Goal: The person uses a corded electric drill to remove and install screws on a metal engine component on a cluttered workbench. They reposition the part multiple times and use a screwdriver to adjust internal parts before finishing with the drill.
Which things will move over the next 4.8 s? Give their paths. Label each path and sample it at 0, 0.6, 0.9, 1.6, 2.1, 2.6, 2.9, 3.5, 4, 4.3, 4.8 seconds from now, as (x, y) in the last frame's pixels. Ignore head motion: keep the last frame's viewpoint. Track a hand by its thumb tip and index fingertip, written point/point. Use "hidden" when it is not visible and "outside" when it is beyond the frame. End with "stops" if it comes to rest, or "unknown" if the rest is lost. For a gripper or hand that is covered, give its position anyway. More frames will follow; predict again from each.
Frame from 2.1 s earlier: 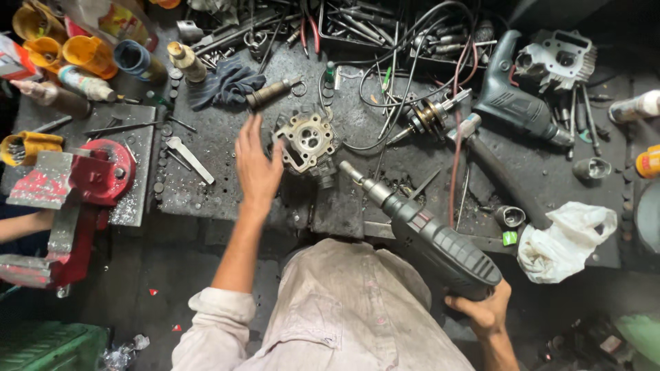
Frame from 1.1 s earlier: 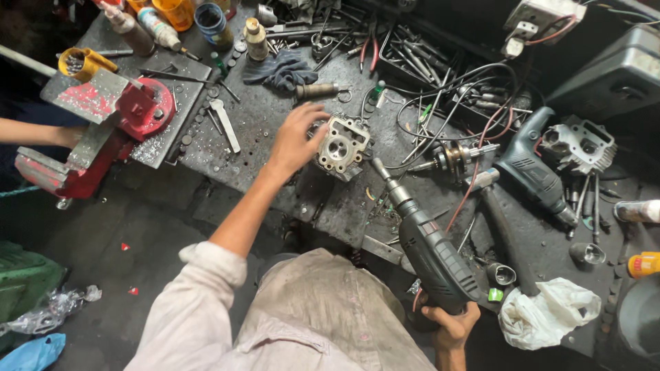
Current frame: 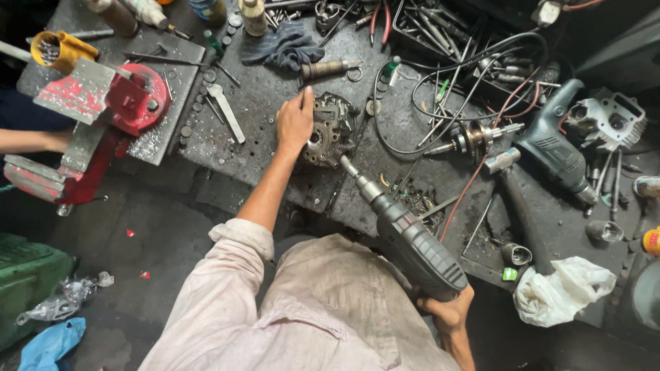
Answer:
grey corded drill with grinding bit: (410, 237) (390, 219) (404, 226) (397, 222) (387, 218) (431, 184) (437, 172) (417, 208) (374, 239) (383, 240) (390, 227)
right hand: (428, 302)/(427, 274) (410, 273)/(420, 224) (429, 289)/(438, 237) (422, 279)/(429, 231) (411, 271)/(417, 219) (484, 241)/(470, 202) (501, 221)/(476, 176) (452, 264)/(440, 202) (389, 284)/(403, 241) (391, 287)/(412, 250) (404, 280)/(414, 231)

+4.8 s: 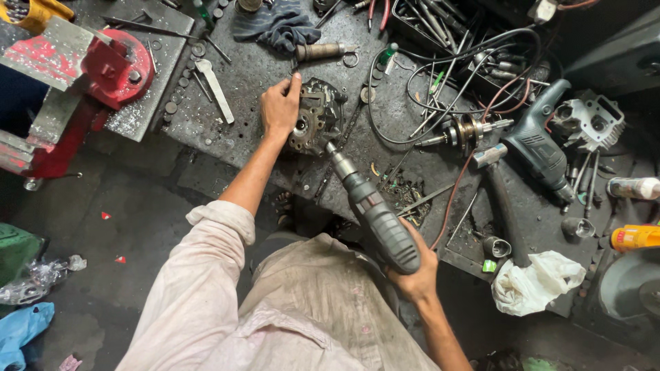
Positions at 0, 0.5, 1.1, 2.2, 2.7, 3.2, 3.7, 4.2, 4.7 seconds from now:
grey corded drill with grinding bit: (378, 216) (374, 226) (380, 210) (385, 208) (369, 225) (379, 212) (420, 155) (428, 210) (423, 232)
metal engine cylinder head: (313, 117) (314, 116) (314, 116) (312, 117) (311, 119) (312, 119) (312, 119) (309, 121) (328, 122)
left hand: (299, 68)/(297, 80) (300, 66)/(295, 75) (299, 68)/(297, 79) (297, 70)/(295, 84) (291, 68)/(291, 82) (298, 73)/(295, 82) (296, 69)/(295, 78) (294, 68)/(293, 75) (315, 78)/(303, 84)
right hand: (389, 268)/(402, 220) (381, 268)/(402, 232) (386, 265)/(402, 217) (401, 267)/(412, 209) (377, 272)/(396, 231) (387, 268)/(402, 215) (461, 204)/(439, 161) (462, 265)/(452, 215) (430, 289)/(444, 247)

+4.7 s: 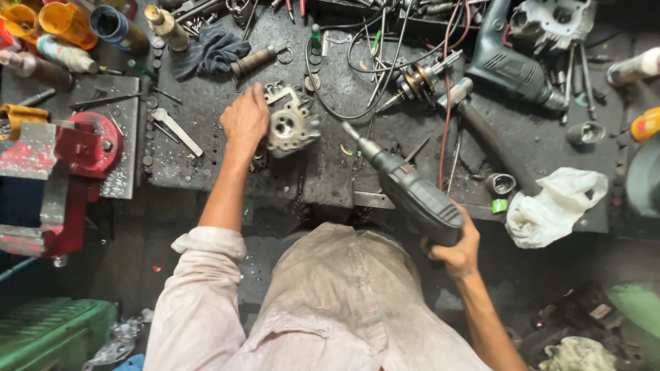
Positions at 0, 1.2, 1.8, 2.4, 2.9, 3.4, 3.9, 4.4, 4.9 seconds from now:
grey corded drill with grinding bit: (412, 194) (281, 142) (391, 201) (375, 217) (375, 206) (362, 190) (395, 193) (357, 140) (354, 145)
metal engine cylinder head: (286, 122) (266, 156) (277, 139) (264, 139) (265, 142) (267, 141) (265, 142) stops
left hand: (259, 86)/(254, 95) (281, 185)/(264, 168) (231, 105)/(235, 90) (245, 97)/(245, 107) (245, 101)/(247, 107) (248, 102)/(250, 110) (248, 99)/(248, 108) (246, 97)/(248, 103) (264, 112)/(255, 102)
right hand: (434, 248)/(439, 201) (323, 180)/(294, 145) (414, 248)/(425, 208) (410, 267)/(405, 219) (410, 254)/(403, 207) (414, 229)/(385, 177) (432, 246)/(413, 192) (379, 179)/(361, 143) (365, 182)/(360, 144)

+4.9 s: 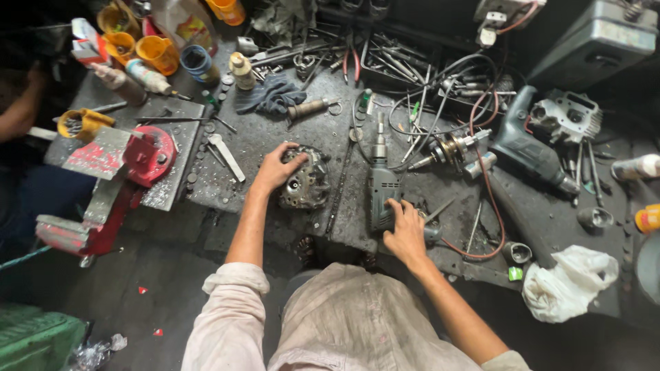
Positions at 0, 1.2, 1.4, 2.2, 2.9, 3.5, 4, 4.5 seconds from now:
metal engine cylinder head: (303, 179) (307, 191) (311, 193) (290, 181) (286, 171) stops
long green-handled screwdriver: (364, 102) (364, 102) (364, 102) (365, 96) (415, 75) (296, 183) (221, 158) (216, 155)
left hand: (309, 154)/(300, 143) (289, 179)/(272, 180) (292, 181)/(277, 180) (277, 180)/(260, 172) (265, 175)/(246, 155) (301, 193)/(292, 184) (241, 170)/(218, 173) (237, 166)/(221, 167)
right hand: (388, 232)/(389, 196) (349, 219)/(343, 197) (335, 212)/(336, 191) (369, 105)/(367, 85) (444, 74)/(460, 67) (375, 189)/(372, 177) (392, 219)/(382, 214) (366, 186)/(361, 180)

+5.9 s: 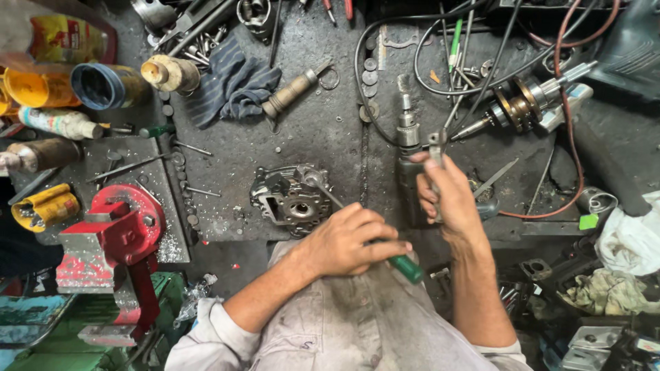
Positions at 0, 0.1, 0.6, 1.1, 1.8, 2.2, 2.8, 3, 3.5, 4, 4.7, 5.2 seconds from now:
metal engine cylinder head: (293, 198) (293, 198) (293, 198) (293, 198) (293, 198) (293, 198) (293, 198) (293, 198) (293, 198) (293, 198) (295, 195) (291, 176)
long green-handled screwdriver: (376, 242) (374, 231) (376, 218) (369, 216) (372, 209) (372, 213) (366, 211) (362, 219) (223, 125) (220, 109) stops
flat steel bar tool: (436, 170) (444, 180) (544, 290) (481, 249) (511, 259) (579, 347) (415, 255) (414, 234) (374, 148) (328, 80) stops
left hand: (379, 253)/(408, 247) (385, 248)/(405, 236) (386, 242)/(401, 225) (382, 240)/(396, 224) (381, 228)/(398, 209) (381, 231)/(398, 217) (374, 232)/(388, 215) (371, 238)/(385, 225) (212, 133)/(206, 110) (210, 154)/(203, 143) (254, 168)/(255, 149) (279, 171)/(259, 135)
right hand: (430, 164)/(415, 162) (446, 160)/(424, 168) (600, 298)/(551, 267) (452, 252)/(448, 248) (497, 273)/(481, 250) outside/(536, 308) (409, 265)/(418, 254) (400, 239)/(406, 224) (367, 170)/(373, 136) (333, 158)/(333, 126) (325, 164)/(326, 157) (335, 164)/(328, 166)

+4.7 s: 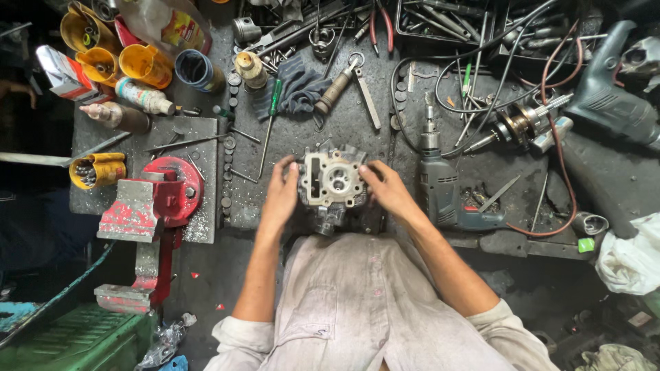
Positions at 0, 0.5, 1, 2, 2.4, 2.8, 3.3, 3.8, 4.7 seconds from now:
metal engine cylinder head: (332, 183) (335, 158) (312, 186) (315, 182) (314, 181) (313, 182) (312, 184) (344, 205) (359, 201)
left hand: (294, 163)/(293, 154) (320, 162)/(303, 137) (288, 179)/(277, 163) (299, 172)/(287, 159) (298, 173)/(286, 159) (295, 170)/(287, 157) (293, 225)/(279, 195) (348, 239)/(332, 214) (370, 239)/(346, 212)
right hand: (357, 165)/(355, 165) (365, 166)/(357, 172) (355, 179)/(349, 188) (357, 178)/(354, 177) (359, 172)/(350, 178) (345, 175)/(341, 185) (343, 172)/(340, 186) (385, 190)/(373, 205) (399, 196)/(383, 208)

